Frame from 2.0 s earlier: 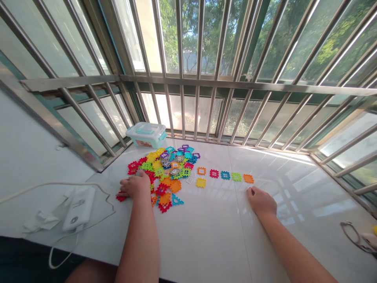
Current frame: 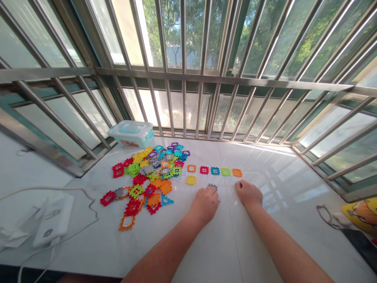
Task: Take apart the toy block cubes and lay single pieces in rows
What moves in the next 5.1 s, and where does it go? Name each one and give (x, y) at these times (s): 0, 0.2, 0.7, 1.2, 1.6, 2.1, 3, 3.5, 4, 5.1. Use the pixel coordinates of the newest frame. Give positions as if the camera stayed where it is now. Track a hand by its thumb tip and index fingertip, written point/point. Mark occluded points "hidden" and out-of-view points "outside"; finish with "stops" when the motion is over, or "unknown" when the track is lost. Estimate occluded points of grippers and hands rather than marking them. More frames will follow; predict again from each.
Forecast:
gray square piece: (213, 188) (206, 180) stops
left hand: (218, 201)/(217, 193) (214, 197)/(212, 186) (203, 188)/(199, 183) (212, 195)/(211, 185) (212, 196)/(210, 185) (183, 179)/(186, 172) (178, 176)/(178, 169) (178, 176)/(177, 170) (180, 176)/(178, 171) (125, 198)/(126, 193)

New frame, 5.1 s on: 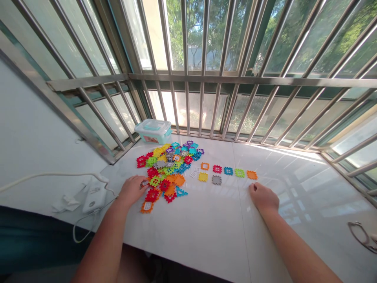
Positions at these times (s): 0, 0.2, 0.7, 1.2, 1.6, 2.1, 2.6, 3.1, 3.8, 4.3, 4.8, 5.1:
solid orange square piece: (170, 189) (170, 189) (172, 190) (172, 188) (228, 205) (235, 198) (236, 199) (236, 199) (240, 189) (252, 180) (253, 174) (252, 174)
left hand: (146, 185)/(147, 182) (147, 184)/(147, 181) (168, 195)/(173, 189) (174, 192)/(174, 192) (222, 210)/(224, 212) (229, 203)/(232, 202) (221, 202)/(218, 202) (212, 197)/(210, 201) stops
right hand: (254, 186)/(253, 191) (254, 185)/(253, 192) (254, 185)/(253, 191) (253, 186)/(253, 192) (254, 186)/(253, 192) (254, 186)/(253, 191) (254, 185)/(253, 191) (252, 185)/(253, 190) (240, 195)/(241, 182) (248, 182)/(255, 175) (250, 175)/(256, 169) (249, 176)/(254, 170)

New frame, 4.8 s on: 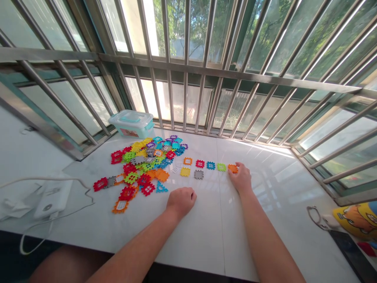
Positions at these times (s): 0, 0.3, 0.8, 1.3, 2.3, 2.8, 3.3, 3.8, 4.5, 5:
blue triangle piece: (161, 188) (161, 188) (161, 188) (161, 188) (158, 187) (153, 191) (192, 173) (208, 176) stops
right hand: (230, 170)/(236, 164) (229, 170)/(234, 165) (230, 171)/(232, 167) (229, 171)/(233, 166) (161, 191)/(161, 188) (158, 193)/(157, 192) (192, 178)/(193, 182) (207, 179)/(208, 177) stops

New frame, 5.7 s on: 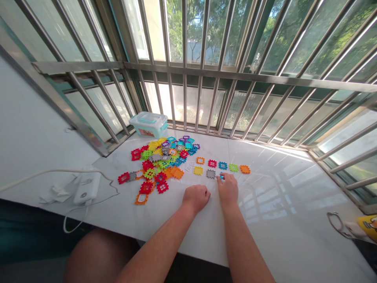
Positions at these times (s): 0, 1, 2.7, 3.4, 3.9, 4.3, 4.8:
purple square frame piece: (165, 144) (165, 144) (171, 143) (236, 179) stops
right hand: (219, 176)/(221, 175) (214, 178)/(212, 176) (172, 147)/(174, 145) (239, 185)/(236, 181) (224, 186)/(219, 180) (233, 184)/(232, 178) (231, 185)/(230, 181)

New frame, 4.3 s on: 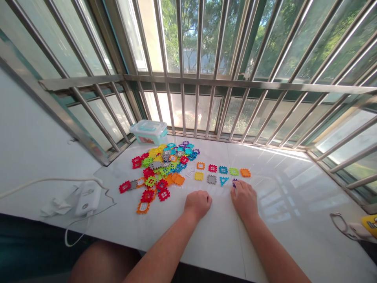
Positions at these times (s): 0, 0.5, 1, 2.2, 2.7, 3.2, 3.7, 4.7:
left hand: (207, 196)/(207, 200) (208, 196)/(206, 199) (208, 196)/(207, 199) (208, 198)/(206, 203) (161, 177)/(160, 183) (157, 168)/(157, 165) (151, 163)/(152, 162) unknown
right hand: (234, 188)/(232, 182) (232, 189)/(231, 185) (223, 193)/(222, 192) (224, 191)/(228, 199) stops

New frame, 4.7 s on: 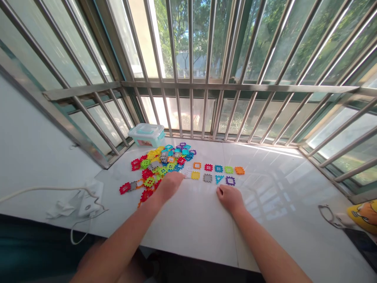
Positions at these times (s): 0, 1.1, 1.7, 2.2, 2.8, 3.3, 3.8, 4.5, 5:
gray square frame piece: hidden (201, 198) (239, 195) (242, 183) stops
right hand: (219, 188)/(221, 195) (212, 198)/(209, 197) (235, 191)/(238, 200) (243, 188)/(241, 184) (237, 186)/(237, 184) (219, 192)/(220, 187) (218, 192)/(220, 192) (219, 191)/(221, 193) (219, 191)/(222, 195)

